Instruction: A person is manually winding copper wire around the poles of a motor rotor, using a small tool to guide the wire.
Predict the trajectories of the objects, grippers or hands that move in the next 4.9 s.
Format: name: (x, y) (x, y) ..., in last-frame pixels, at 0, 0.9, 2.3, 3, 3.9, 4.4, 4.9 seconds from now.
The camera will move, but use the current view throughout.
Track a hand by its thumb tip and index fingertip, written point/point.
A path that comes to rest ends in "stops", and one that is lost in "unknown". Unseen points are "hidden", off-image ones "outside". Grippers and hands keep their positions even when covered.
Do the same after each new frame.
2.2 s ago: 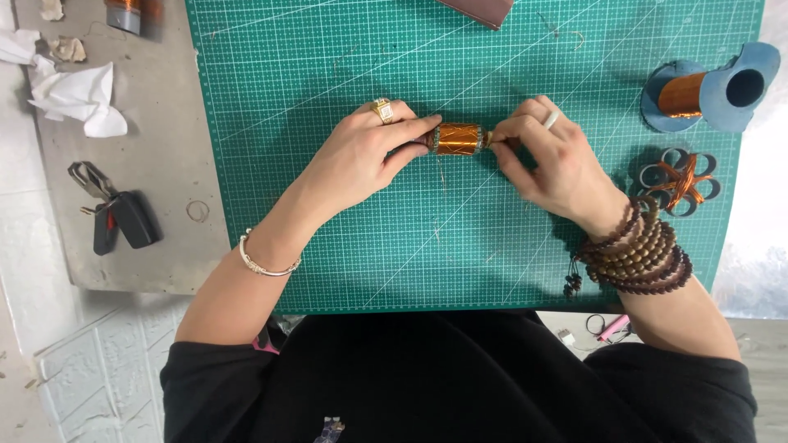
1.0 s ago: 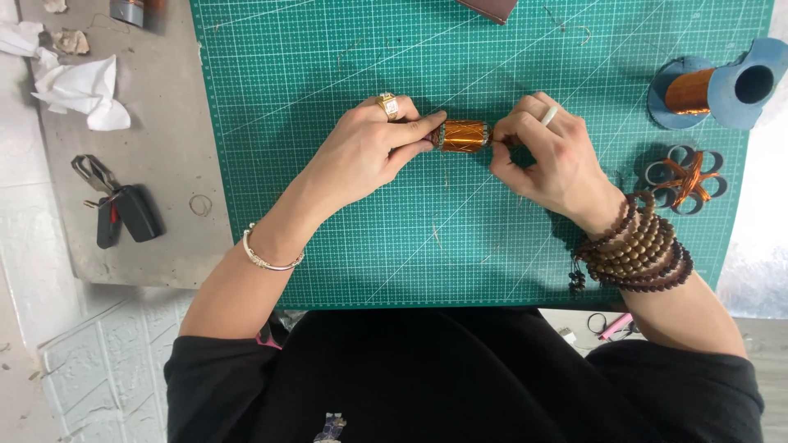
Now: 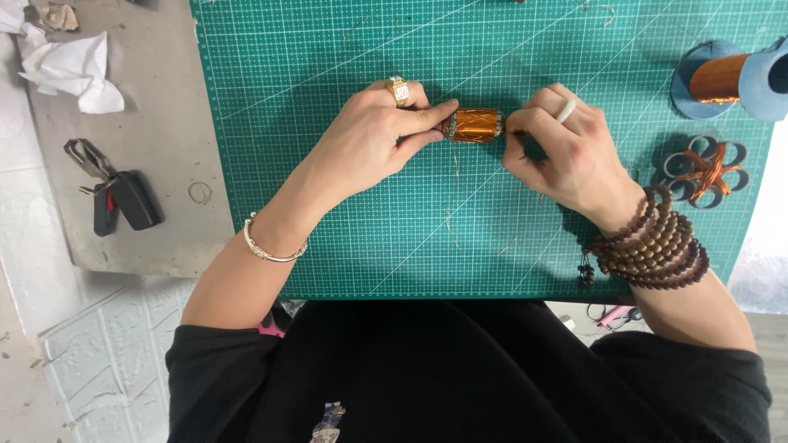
short piece of thin wire: hidden hidden hidden (545, 136) (537, 136) (549, 115) (548, 114)
left hand: (440, 134)/(456, 109) (440, 134)/(458, 106) (441, 134)/(456, 106) (443, 137)/(457, 102) (458, 140)/(465, 106) stops
right hand: (513, 126)/(514, 130) (512, 125)/(514, 129) (508, 124)/(511, 128) (570, 133)/(572, 136) (540, 140)/(543, 137) (564, 104)/(568, 115) (548, 123)/(550, 127)

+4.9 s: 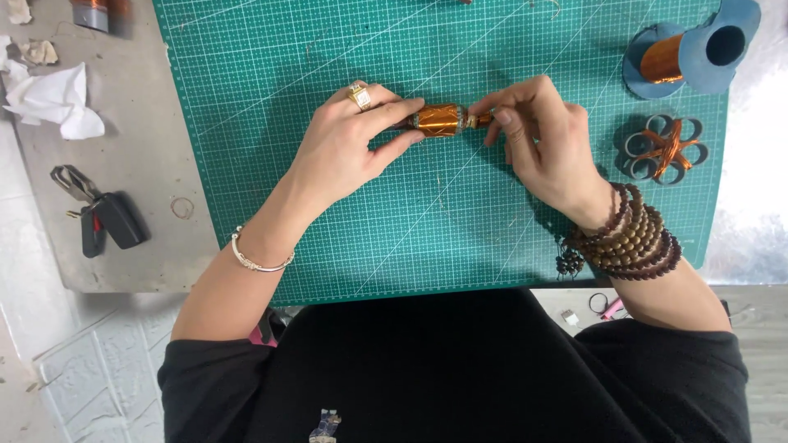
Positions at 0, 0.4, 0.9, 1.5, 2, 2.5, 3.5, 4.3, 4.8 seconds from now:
short piece of thin wire: (506, 103) (505, 103) (505, 102) (492, 122) (492, 123) hidden hidden hidden hidden
right hand: (502, 110)/(505, 114) (501, 121)/(499, 123) (515, 95)/(526, 101) (500, 125)/(506, 118) (498, 126)/(505, 124) (493, 120)/(499, 126) (493, 122)/(496, 118) (485, 122)/(492, 122) outside

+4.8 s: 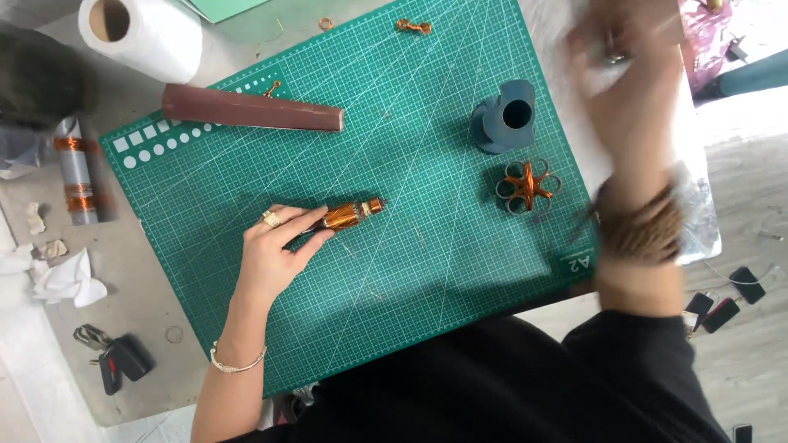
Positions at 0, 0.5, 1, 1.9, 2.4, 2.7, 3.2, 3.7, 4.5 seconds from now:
smartphone: (633, 27) (637, 10) (613, 33) (647, 18) hidden hidden hidden hidden hidden
left hand: (330, 231)/(325, 208) (329, 231)/(324, 205) (330, 231)/(324, 207) (332, 232)/(325, 208) (334, 230)/(326, 207) (335, 230)/(326, 206) (335, 230)/(326, 206) (335, 230)/(326, 206) (354, 246)/(329, 216)
right hand: (536, 58)/(564, 50) (610, 11)/outside (581, 35)/outside (604, 14)/outside (392, 196)/(388, 184) (378, 208)/(376, 202) (386, 206)/(387, 202) (376, 214)/(374, 204) (385, 217)/(391, 224)

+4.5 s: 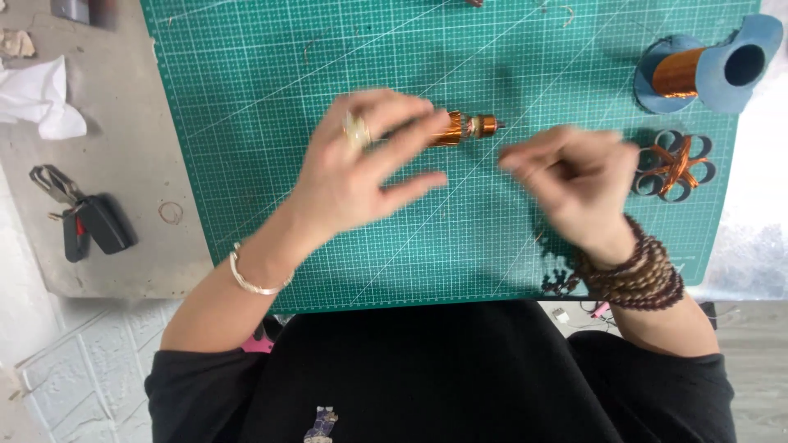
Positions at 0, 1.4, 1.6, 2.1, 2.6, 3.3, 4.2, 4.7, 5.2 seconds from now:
short piece of thin wire: hidden (456, 209) (456, 208) (458, 203) hidden hidden hidden (485, 203) (448, 218)
left hand: (450, 176)/(444, 126) (446, 201)/(439, 209) (408, 169)/(403, 188) (453, 195)/(450, 192) (385, 165)/(387, 170) (246, 108)/(246, 96) (450, 207)/(438, 210) (429, 210)/(422, 214) (443, 220)/(421, 222)
right hand: (507, 152)/(511, 163) (466, 213)/(459, 215) (499, 188)/(485, 205) (472, 201)/(463, 204) (491, 195)/(477, 203) (533, 164)/(513, 179) (507, 206)/(495, 178) (493, 200)/(490, 206) (460, 226)/(456, 211)

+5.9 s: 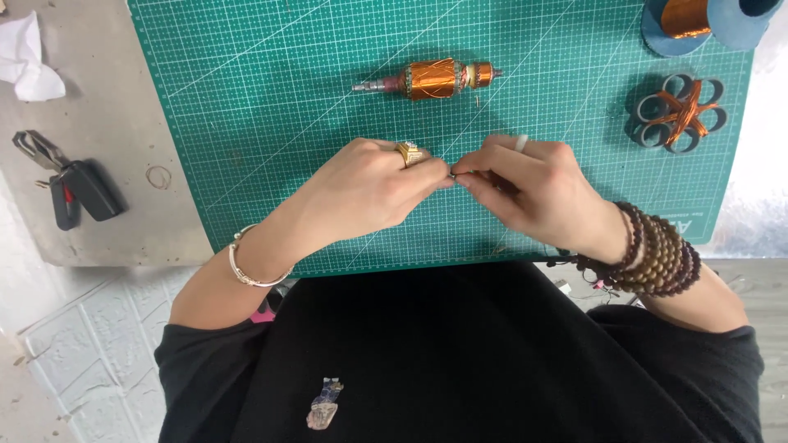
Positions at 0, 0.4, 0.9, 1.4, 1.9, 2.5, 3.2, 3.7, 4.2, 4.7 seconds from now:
short piece of thin wire: (452, 176) (487, 141) (508, 76) (482, 77) (482, 76) (482, 73) (494, 72) (494, 80) (478, 81) hidden
left hand: (444, 179)/(426, 186) (430, 134)/(438, 136) (483, 65)/(468, 75) (478, 50)/(474, 53) (475, 52)/(473, 51) (473, 51)/(471, 56) (458, 54)/(456, 63) (465, 49)/(462, 60) stops
right hand: (464, 178)/(461, 171) (502, 141)/(495, 144) (521, 75)/(524, 78) (490, 74)/(491, 77) (489, 74)/(490, 74) (487, 71)/(488, 72) (501, 65)/(506, 68) (506, 75)/(506, 80) (488, 85)/(489, 83) (484, 79)/(484, 77)

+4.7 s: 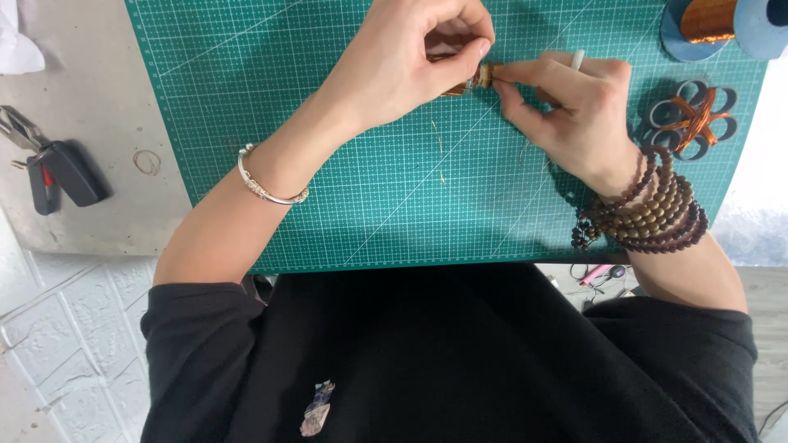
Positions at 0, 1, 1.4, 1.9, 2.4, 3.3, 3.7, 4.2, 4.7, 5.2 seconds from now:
copper-wound motor rotor: (458, 85) (458, 85) (458, 85) (458, 85) (458, 85) (455, 86) (448, 62) (437, 66) stops
left hand: (488, 45)/(480, 57) (493, 41)/(487, 48) (494, 40)/(485, 53) (489, 38)/(480, 50) (490, 38)/(484, 48) (484, 54)/(480, 53) (448, 95)/(453, 54) stops
right hand: (498, 79)/(499, 76) (497, 70)/(497, 72) (484, 76)/(485, 77) (487, 72)/(495, 71) (492, 70)/(498, 72) (487, 68)/(494, 72) (491, 66)/(496, 68) (490, 67)/(492, 66) (485, 66)/(489, 71) (483, 68)/(489, 69)

